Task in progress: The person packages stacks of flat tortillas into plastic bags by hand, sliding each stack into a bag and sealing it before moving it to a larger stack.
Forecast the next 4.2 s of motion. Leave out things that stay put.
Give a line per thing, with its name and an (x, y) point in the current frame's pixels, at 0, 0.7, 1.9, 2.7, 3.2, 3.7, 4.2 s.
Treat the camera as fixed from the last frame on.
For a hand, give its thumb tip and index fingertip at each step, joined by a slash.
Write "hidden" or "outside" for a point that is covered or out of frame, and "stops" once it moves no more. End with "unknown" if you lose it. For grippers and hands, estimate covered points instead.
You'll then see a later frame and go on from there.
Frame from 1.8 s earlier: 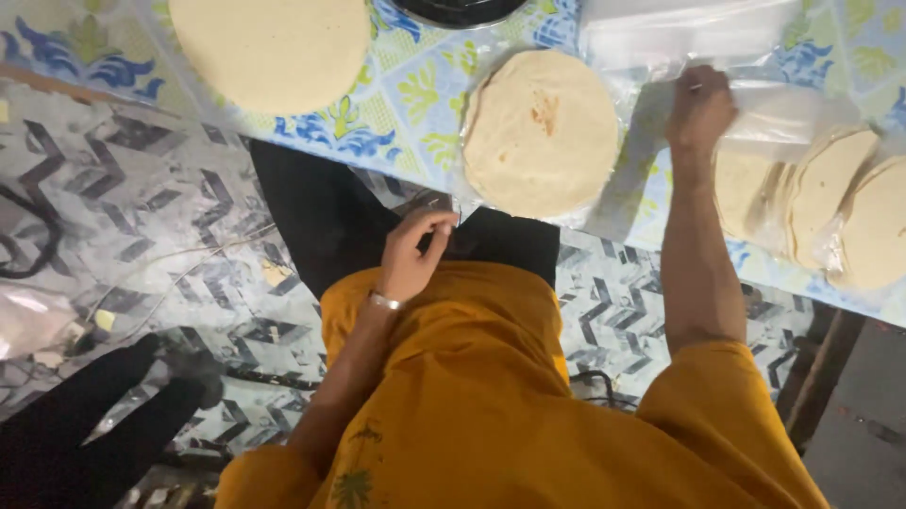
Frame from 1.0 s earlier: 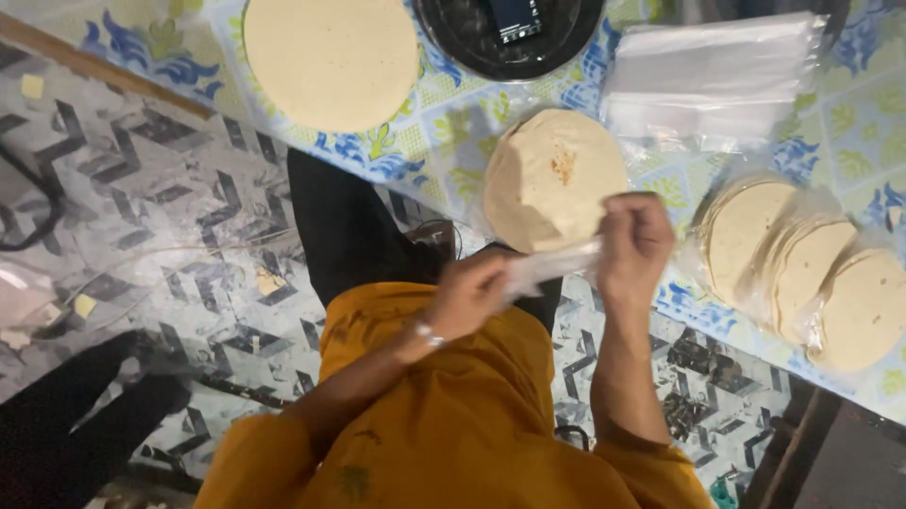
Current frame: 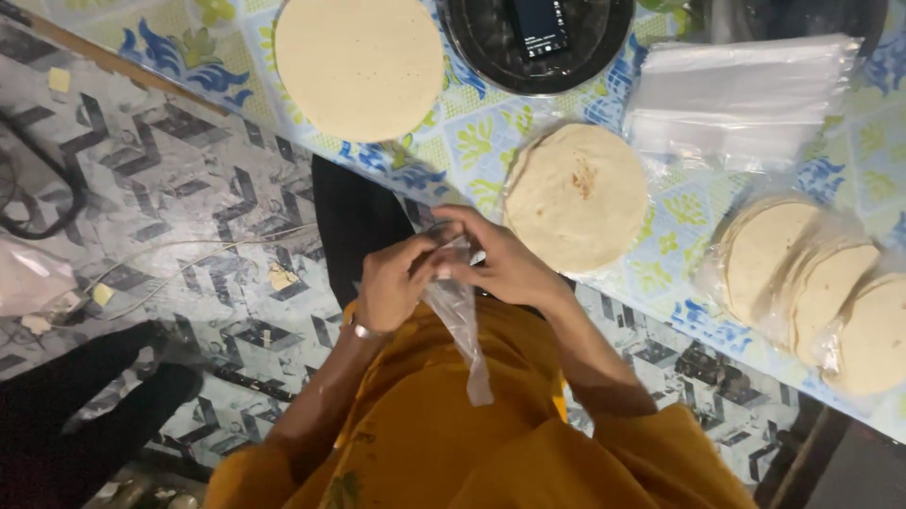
clear plastic bag: (456, 308) (472, 303) (381, 254) (415, 275) (484, 319) (518, 329) (532, 322)
clear plastic bag: hidden (461, 331) (714, 223) (764, 252) stops
left hand: (438, 251)/(430, 239) (414, 281)/(405, 277) (303, 267)/(307, 261) (442, 291)/(463, 280) (486, 347)/(491, 305) (450, 301)/(453, 290) (461, 311)/(463, 297)
right hand: (447, 266)/(436, 219) (494, 230)/(495, 242) (833, 247)/(819, 232) (469, 330)/(470, 297) (526, 326)/(508, 311) (610, 308)/(594, 307) (626, 298)/(610, 300)

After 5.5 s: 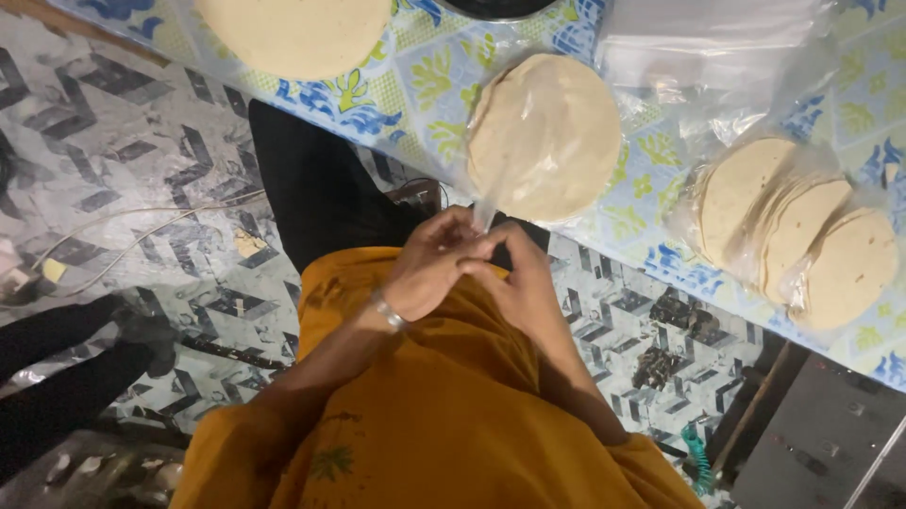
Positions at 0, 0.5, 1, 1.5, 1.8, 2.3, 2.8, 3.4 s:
clear plastic bag: (510, 163) (504, 213) (501, 204) (465, 240) (507, 252) (483, 180) (548, 167) (557, 151)
left hand: (479, 244)/(476, 234) (462, 238)/(466, 224) (468, 249)/(470, 241) (383, 175)/(391, 174) (522, 204)/(519, 191) (505, 128)/(508, 113) (502, 83)/(498, 55) (545, 141)/(565, 97)
right hand: (469, 268)/(488, 251) (543, 245)/(538, 248) (535, 252)/(528, 250) (873, 370)/(856, 338) (517, 281)/(550, 214) (550, 185)/(549, 186) (627, 140)/(624, 148) (639, 102)/(639, 110)

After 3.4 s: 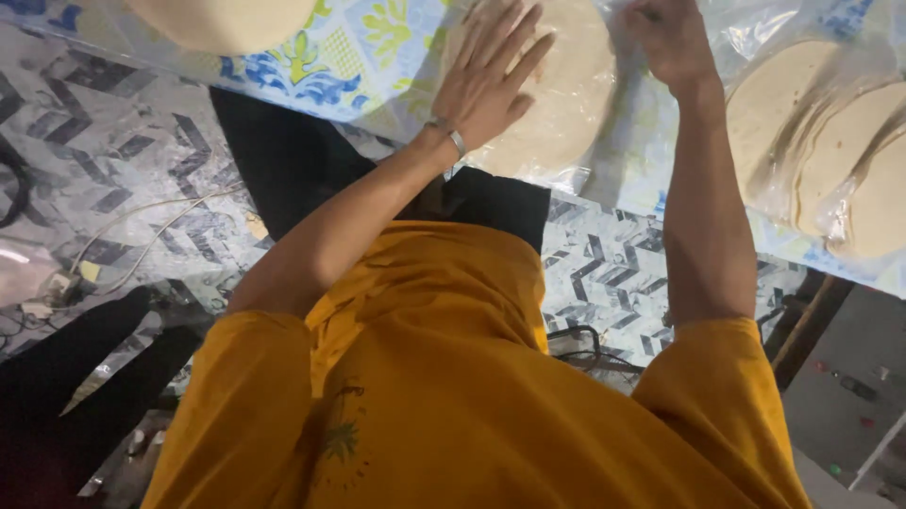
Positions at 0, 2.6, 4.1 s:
clear plastic bag: (538, 92) (528, 94) (564, 208)
round flat tortilla: (219, 7) hidden (538, 97)
right hand: (627, 18)/(630, 27) (597, 132)/(621, 76) (613, 150)/(617, 136)

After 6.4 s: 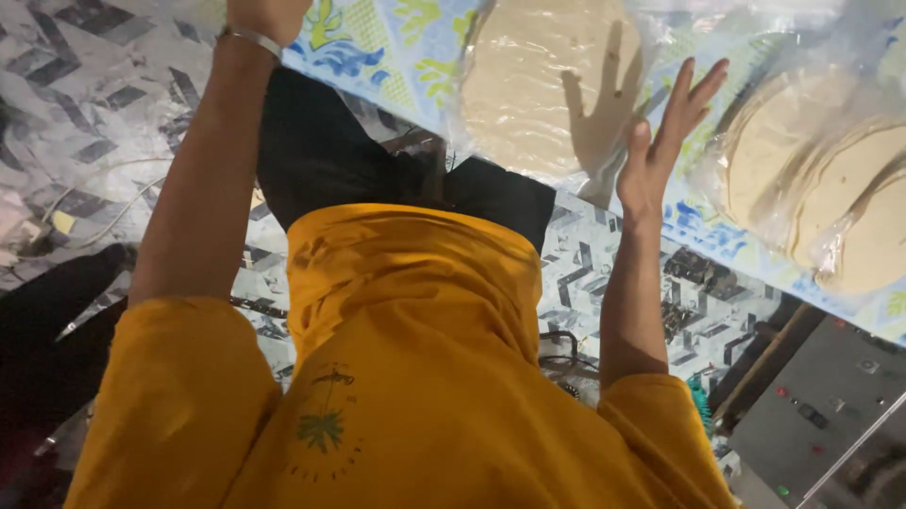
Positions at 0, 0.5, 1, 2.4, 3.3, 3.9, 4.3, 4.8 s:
clear plastic bag: (736, 45) (736, 45) hidden (765, 113) (599, 266) (597, 196) (585, 183) (569, 172)
right hand: (637, 125)/(689, 65) (697, 122)/(730, 72) (612, 112)/(636, 53) (749, 98)/(762, 82) (692, 226)/(661, 227) (699, 170)/(670, 200) (696, 167)/(668, 183) (688, 171)/(661, 188)

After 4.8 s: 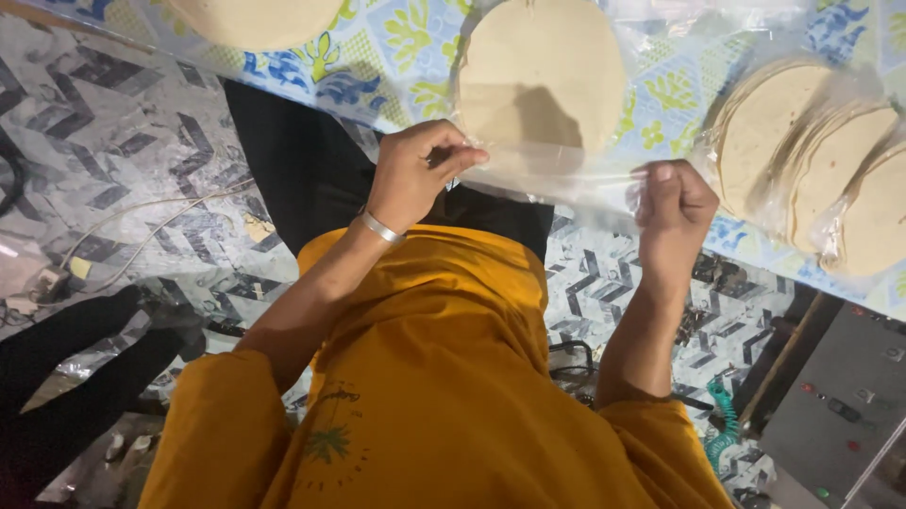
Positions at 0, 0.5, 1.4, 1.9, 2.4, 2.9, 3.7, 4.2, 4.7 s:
clear plastic bag: (552, 170) (546, 184) (435, 149) (463, 288) (469, 175) (472, 175) (493, 156) (541, 107) (545, 104)
left hand: (481, 156)/(468, 151) (487, 179)/(479, 170) (334, 91)/(336, 86) (490, 235)/(501, 254) (443, 78)/(452, 60) (443, 83)/(452, 64) (457, 63)/(460, 22) unknown
right hand: (669, 165)/(645, 183) (621, 182)/(657, 171) (868, 332)/outside (522, 277)/(511, 196) (544, 192)/(538, 165) (549, 159)/(560, 147) (594, 111)/(590, 95) (640, 59)/(631, 65) (634, 47)/(631, 60)

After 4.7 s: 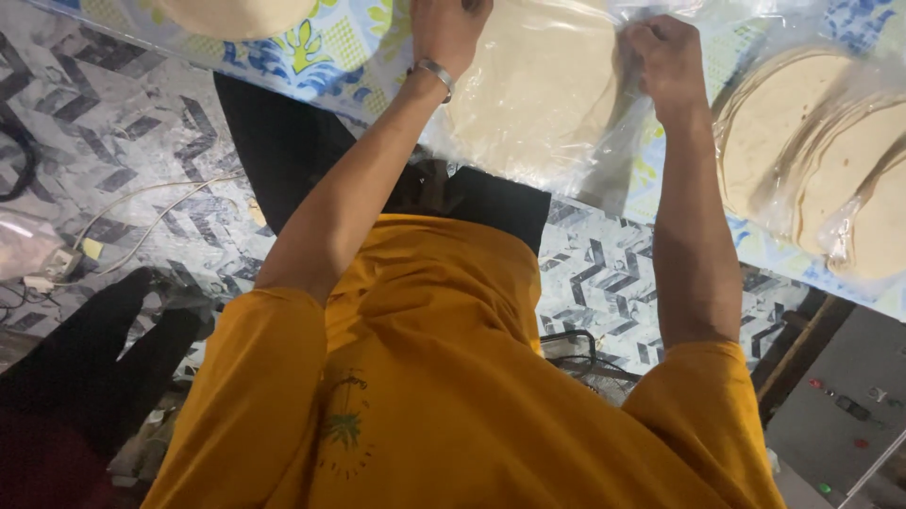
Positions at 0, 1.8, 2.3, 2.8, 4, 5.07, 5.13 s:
clear plastic bag: (538, 92) (530, 81) (530, 81) (530, 81) (569, 202) (567, 161) (553, 170)
round flat tortilla: (236, 7) hidden hidden hidden (540, 80) (547, 75) (547, 75)
right hand: (632, 29)/(629, 42) (543, 105)/(582, 32) (553, 103)/(594, 36) (615, 141)/(635, 90) (619, 94)/(619, 104) (632, 138)/(640, 98) (609, 139)/(611, 103)

